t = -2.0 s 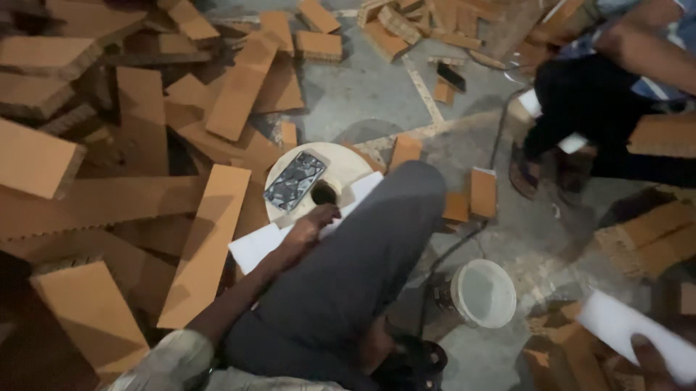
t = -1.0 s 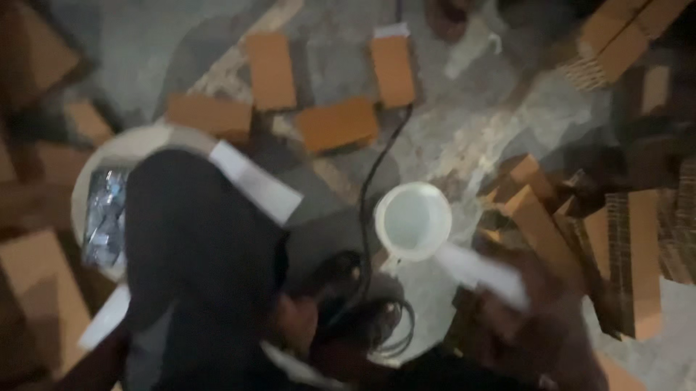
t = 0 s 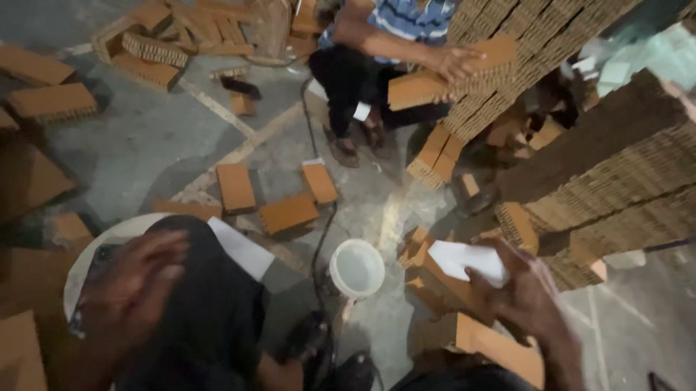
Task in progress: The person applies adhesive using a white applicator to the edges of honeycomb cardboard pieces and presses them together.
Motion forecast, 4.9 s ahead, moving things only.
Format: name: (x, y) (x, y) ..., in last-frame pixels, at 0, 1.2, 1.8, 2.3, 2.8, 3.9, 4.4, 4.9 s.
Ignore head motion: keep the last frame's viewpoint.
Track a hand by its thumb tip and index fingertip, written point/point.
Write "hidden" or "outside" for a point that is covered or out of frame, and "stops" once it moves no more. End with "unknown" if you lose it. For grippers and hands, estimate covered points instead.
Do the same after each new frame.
white foam applicator block: (468, 262) (445, 283) (434, 284) (415, 293) (431, 302) (414, 269) (419, 250) (357, 277)
small brown honeycomb cardboard block: (236, 187) (236, 187) (236, 187) (230, 192) (227, 195) (308, 137) (314, 189) (306, 223)
left hand: (177, 267)/(175, 234) (282, 370)/(290, 338) (289, 350)/(292, 333) (230, 152)/(225, 147) (242, 211)/(212, 192) (276, 162)/(290, 157) (298, 218)/(287, 170) (310, 250)/(303, 190)
right hand: (466, 267)/(475, 240) (449, 300)/(449, 258) (438, 299)/(432, 262) (422, 312)/(417, 282) (435, 308)/(431, 275) (410, 276)/(413, 245) (424, 259)/(422, 238) (366, 284)/(363, 266)

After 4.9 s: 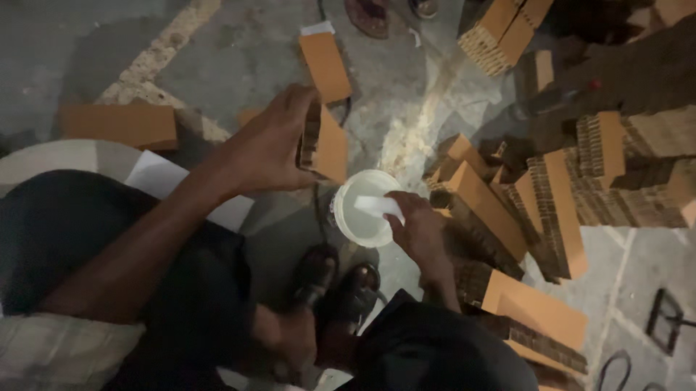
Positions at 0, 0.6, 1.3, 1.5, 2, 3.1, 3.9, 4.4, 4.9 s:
white foam applicator block: (378, 207) (395, 215) (418, 219) (416, 216) (374, 171) (374, 163) (369, 202) (399, 198) (373, 221)
small brown honeycomb cardboard block: (324, 142) (325, 159) (335, 175) (332, 175) (326, 172) (324, 170) (329, 173) (325, 173) (318, 173)
left hand: (327, 182)/(325, 90) (292, 190)/(324, 108) (298, 206)/(335, 128) (292, 210)/(330, 136) (298, 204)/(324, 124) (296, 200)/(321, 133) (300, 198)/(326, 132) (294, 195)/(317, 132) (299, 195)/(316, 133)
right hand: (388, 216)/(389, 195) (400, 227)/(407, 206) (431, 226)/(428, 218) (431, 224)/(427, 217) (380, 171)/(389, 165) (377, 164)/(390, 161) (374, 214)/(379, 191) (395, 208)/(407, 188) (373, 232)/(377, 212)

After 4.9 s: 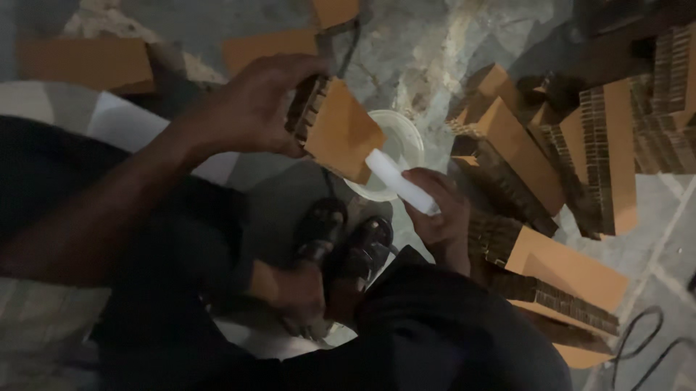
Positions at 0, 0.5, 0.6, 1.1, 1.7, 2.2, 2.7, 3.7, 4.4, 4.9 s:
white foam applicator block: (401, 181) (376, 185) (370, 176) (367, 132) (391, 182) (411, 170) (400, 178) (393, 181) (373, 185) (362, 172)
small brown honeycomb cardboard block: (338, 128) (334, 125) (336, 122) (332, 128) (331, 123) (332, 119) (335, 118) (334, 122) (339, 123) (339, 114)
left hand: (317, 154)/(336, 79) (313, 159)/(332, 78) (309, 159)/(324, 78) (324, 152)/(325, 88) (316, 152)/(326, 78) (298, 147)/(319, 76) (301, 148)/(316, 74) (307, 149)/(324, 78) (317, 154)/(336, 68) (327, 157)/(337, 65)
right hand: (400, 194)/(406, 172) (377, 193)/(382, 169) (374, 186)/(379, 162) (368, 143)/(379, 118) (407, 189)/(396, 179) (411, 181)/(424, 164) (399, 190)/(409, 179) (390, 194)/(401, 177) (372, 192)/(383, 170) (359, 183)/(375, 157)

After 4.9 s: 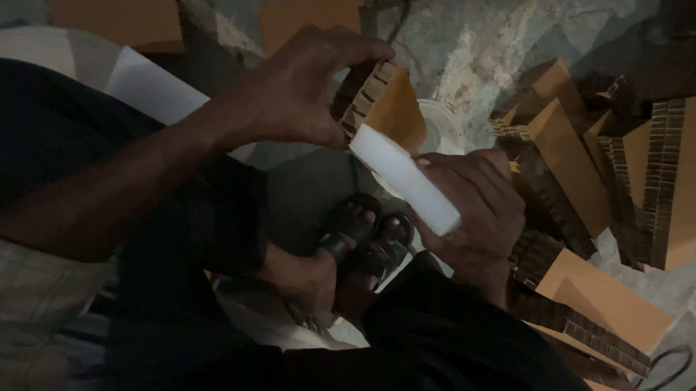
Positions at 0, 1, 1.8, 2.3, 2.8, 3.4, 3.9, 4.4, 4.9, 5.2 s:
white foam applicator block: (405, 179) (477, 102) (479, 109) (413, 180) (428, 186) (420, 175) (416, 173) (461, 190) (439, 191) (442, 148)
small brown honeycomb cardboard block: (386, 109) (389, 125) (389, 127) (391, 110) (391, 119) (396, 112) (392, 108) (396, 121) (401, 118) (400, 114)
left hand: (365, 154)/(394, 54) (367, 154)/(392, 32) (357, 152)/(389, 23) (360, 152)/(392, 56) (355, 148)/(391, 67) (368, 154)/(399, 64) (377, 152)/(394, 16) (350, 138)/(391, 23) (353, 135)/(397, 29) (352, 141)/(397, 29)
right hand: (398, 190)/(424, 166) (463, 117)/(487, 103) (458, 121)/(496, 101) (406, 186)/(426, 165) (430, 191)/(444, 175) (416, 186)/(434, 159) (410, 179)/(431, 154) (457, 211)/(475, 185) (454, 225)/(451, 180) (438, 163)/(457, 121)

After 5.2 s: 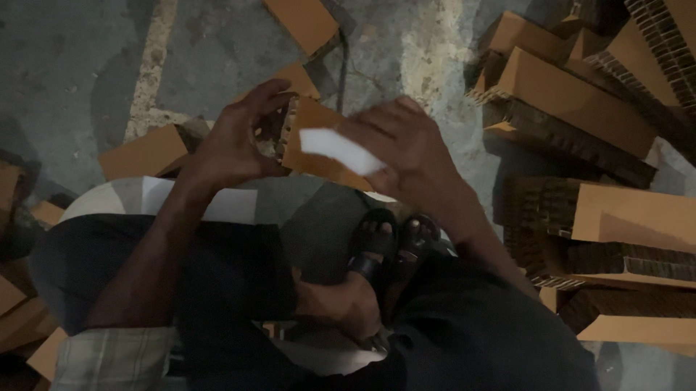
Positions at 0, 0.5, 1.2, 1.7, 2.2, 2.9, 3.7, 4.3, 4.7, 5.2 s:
white foam applicator block: (341, 151) (354, 113) (476, 145) (381, 129) (402, 177) (311, 181) (379, 190) (343, 195) (327, 144) (428, 170)
small brown honeycomb cardboard block: (323, 139) (327, 145) (318, 147) (320, 139) (326, 141) (316, 135) (320, 143) (323, 153) (315, 160) (317, 154)
left hand: (295, 176)/(287, 82) (294, 174)/(290, 79) (284, 147)/(285, 89) (297, 160)/(288, 104) (301, 162)/(284, 87) (306, 174)/(280, 87) (288, 171)/(278, 82) (296, 182)/(289, 95) (295, 177)/(287, 89) (294, 172)/(282, 88)
right hand: (350, 164)/(337, 126) (356, 129)/(358, 96) (483, 160)/(503, 123) (369, 150)/(391, 122) (402, 191)/(419, 172) (321, 195)/(329, 170) (385, 204)/(399, 184) (354, 212)/(353, 186) (328, 156)/(346, 127) (426, 170)/(449, 156)

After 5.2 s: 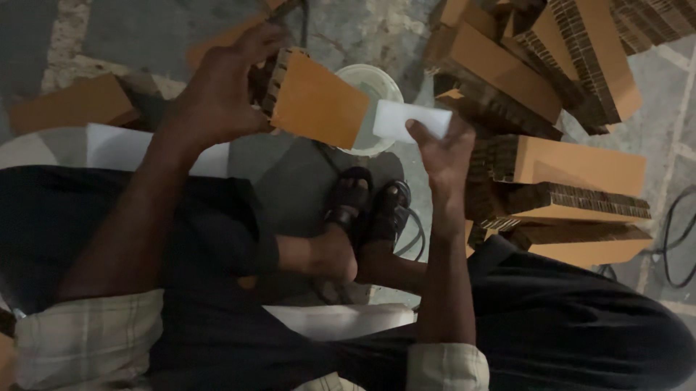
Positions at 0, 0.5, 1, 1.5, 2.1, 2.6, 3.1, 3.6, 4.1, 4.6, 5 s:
white foam applicator block: (412, 122) (387, 93) (415, 119) (384, 133) (365, 113) (449, 127) (421, 121) (336, 118) (343, 58) (504, 64) (503, 69)
small brown honeycomb cardboard block: (315, 101) (313, 102) (316, 101) (317, 99) (312, 95) (300, 35) (313, 51) (301, 57) (292, 77) outside outside
left hand: (289, 121)/(282, 27) (298, 121)/(296, 40) (294, 118)/(287, 32) (296, 121)/(290, 25) (295, 119)/(285, 24) (253, 74)/outside (278, 88)/outside (298, 110)/outside (277, 110)/outside (213, 23)/outside (229, 20)/outside
right hand: (411, 121)/(430, 109) (392, 90)/(401, 78) (413, 114)/(427, 103) (375, 128)/(392, 124) (366, 117)/(382, 107) (455, 133)/(469, 124) (416, 127)/(438, 121) (332, 124)/(361, 101) (338, 70)/(376, 37) (508, 69)/(538, 50) (506, 76)/(533, 57)

